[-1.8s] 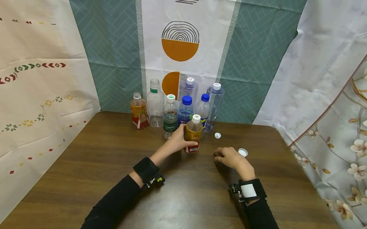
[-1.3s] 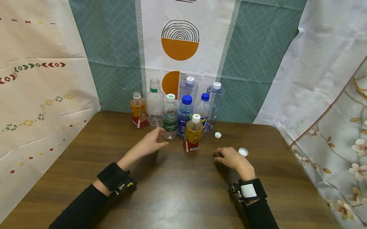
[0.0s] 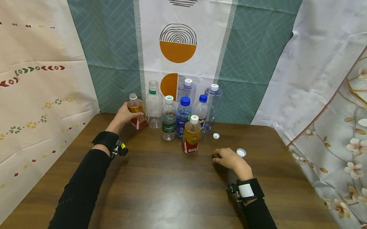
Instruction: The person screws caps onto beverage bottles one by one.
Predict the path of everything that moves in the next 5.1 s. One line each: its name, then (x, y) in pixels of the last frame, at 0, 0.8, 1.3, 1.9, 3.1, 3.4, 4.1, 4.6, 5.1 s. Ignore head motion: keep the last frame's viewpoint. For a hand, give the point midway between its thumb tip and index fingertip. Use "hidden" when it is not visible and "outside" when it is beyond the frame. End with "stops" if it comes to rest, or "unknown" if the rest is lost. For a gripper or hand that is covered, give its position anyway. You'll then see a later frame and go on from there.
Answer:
amber tea bottle with red label: (136, 113) (158, 137) (187, 155) (190, 158) stops
small white bottle cap: (216, 136) (216, 136) (216, 136) (216, 136) (216, 136) (216, 136) (215, 135) (213, 132) (206, 129)
left hand: (135, 109) (157, 134) (188, 152) (191, 155) stops
right hand: (211, 158) (211, 158) (211, 158) (210, 158) (214, 138) (214, 138) (212, 135) (211, 132) (203, 130)

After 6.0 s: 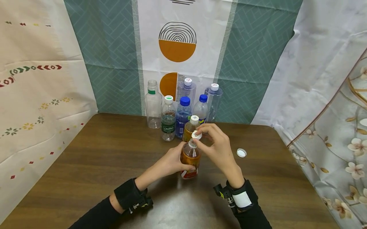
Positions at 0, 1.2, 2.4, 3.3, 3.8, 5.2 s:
small white bottle cap: (197, 135) (194, 140) (193, 142) stops
right hand: (194, 138) (192, 145) (190, 143) (189, 145) (190, 144) (192, 144)

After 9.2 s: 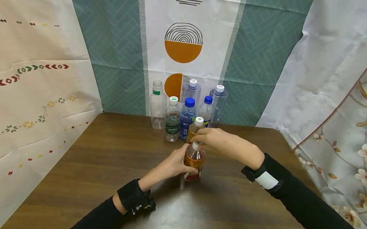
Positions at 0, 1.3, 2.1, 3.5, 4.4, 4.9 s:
amber tea bottle with red label: (194, 162) (194, 162) (182, 145) (174, 139) stops
small white bottle cap: (196, 145) (198, 144) (181, 128) (175, 122) stops
left hand: (194, 157) (195, 158) (182, 142) (171, 136) (159, 137) (145, 105)
right hand: (193, 146) (206, 156) (212, 160) stops

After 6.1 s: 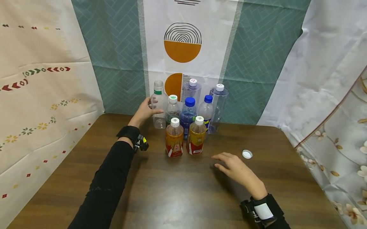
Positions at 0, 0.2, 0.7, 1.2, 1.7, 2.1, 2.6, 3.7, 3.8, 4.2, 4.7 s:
clear wide-mouth bottle with green neck band: (159, 106) (159, 105) (151, 102) (146, 109) (145, 115) (145, 123) (154, 131) (193, 153) (196, 152) (201, 152) (200, 153)
left hand: (157, 104) (156, 103) (147, 100) (142, 106) (141, 112) (141, 121) (152, 131) (189, 149) (192, 149) (198, 149) (197, 151)

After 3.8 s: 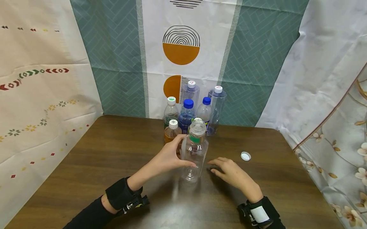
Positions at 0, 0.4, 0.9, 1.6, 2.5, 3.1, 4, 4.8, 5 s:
wide white bottle cap: (245, 156) (245, 156) (245, 156) (245, 156) (244, 155) (242, 154) (230, 144) (220, 138) (219, 133)
right hand: (208, 167) (209, 167) (211, 165) (222, 155) (238, 157) (238, 156) (226, 144) (217, 138) (216, 134)

